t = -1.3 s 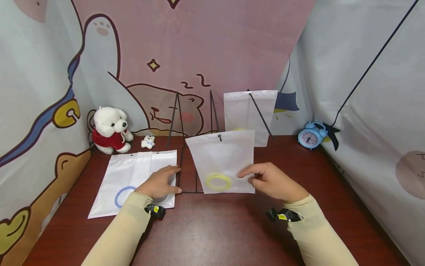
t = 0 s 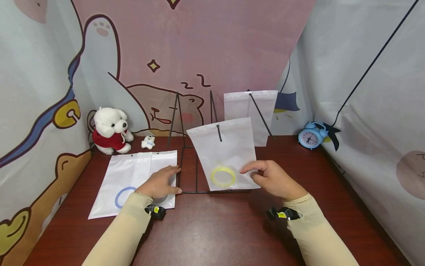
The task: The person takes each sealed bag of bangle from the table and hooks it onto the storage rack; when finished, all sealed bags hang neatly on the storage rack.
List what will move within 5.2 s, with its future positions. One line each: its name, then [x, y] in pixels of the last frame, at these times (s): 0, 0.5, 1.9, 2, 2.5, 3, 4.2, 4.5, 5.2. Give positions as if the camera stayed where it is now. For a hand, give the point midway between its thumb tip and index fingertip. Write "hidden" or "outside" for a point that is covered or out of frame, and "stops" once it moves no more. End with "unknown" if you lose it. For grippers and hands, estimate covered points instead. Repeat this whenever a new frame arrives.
sealed bag with yellow bangle: [226, 154] [226, 152] [226, 133] [226, 133] [226, 131] [225, 125] [215, 126] stops
right hand: [251, 174] [249, 173] [255, 158] [255, 157] [255, 156] [252, 159] [245, 165] [247, 170] [255, 180]

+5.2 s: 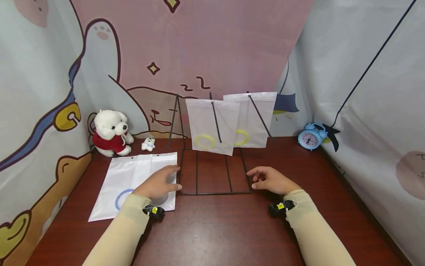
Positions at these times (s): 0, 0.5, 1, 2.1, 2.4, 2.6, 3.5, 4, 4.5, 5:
sealed bag with blue bangle: [122, 186] [122, 186] [122, 186] [122, 186] [122, 186] [131, 186] [128, 184] [126, 185] [131, 187] [141, 188]
left hand: [183, 176] [141, 160] [118, 159] [125, 166] [126, 167] [126, 167] [113, 163] [115, 164] [121, 160] [131, 157]

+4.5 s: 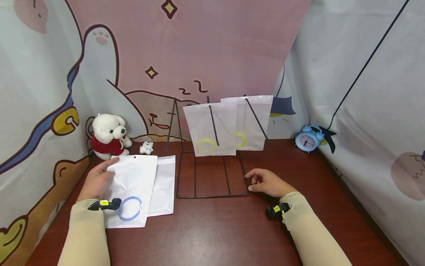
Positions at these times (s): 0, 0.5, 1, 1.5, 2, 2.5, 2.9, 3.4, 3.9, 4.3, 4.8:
sealed bag with blue bangle: [129, 190] [138, 190] [150, 188] [157, 182] [160, 178] [160, 177] [161, 175] [160, 173] [166, 173] [174, 172] [179, 173]
left hand: [119, 164] [129, 160] [143, 156] [149, 155] [144, 158] [141, 158] [142, 155] [142, 154] [146, 155] [154, 161] [163, 169]

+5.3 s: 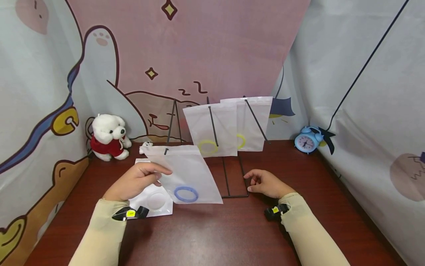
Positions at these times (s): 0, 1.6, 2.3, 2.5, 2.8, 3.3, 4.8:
sealed bag with blue bangle: [183, 174] [181, 160] [178, 161] [177, 158] [177, 155] [175, 149] [178, 136]
left hand: [168, 175] [176, 178] [174, 176] [173, 173] [173, 170] [173, 170] [176, 168]

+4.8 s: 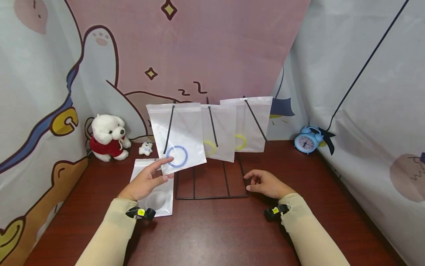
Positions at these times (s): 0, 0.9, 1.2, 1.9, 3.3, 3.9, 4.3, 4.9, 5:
sealed bag with blue bangle: [178, 136] [170, 129] stops
left hand: [176, 169] [168, 167] [158, 163] [138, 165] [143, 167] [144, 168] [144, 167] [146, 175] [146, 176]

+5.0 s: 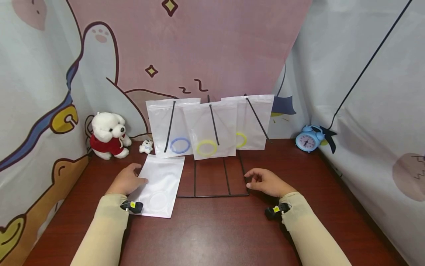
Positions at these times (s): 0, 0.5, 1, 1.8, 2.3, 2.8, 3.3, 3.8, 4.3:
sealed bag with white bangle: [157, 185] [158, 186] [158, 183] [151, 182] [144, 182] [138, 181] [132, 175] [132, 174] [137, 173]
left hand: [147, 174] [147, 176] [147, 174] [143, 169] [132, 163] [119, 159] [110, 161] [110, 160] [117, 157]

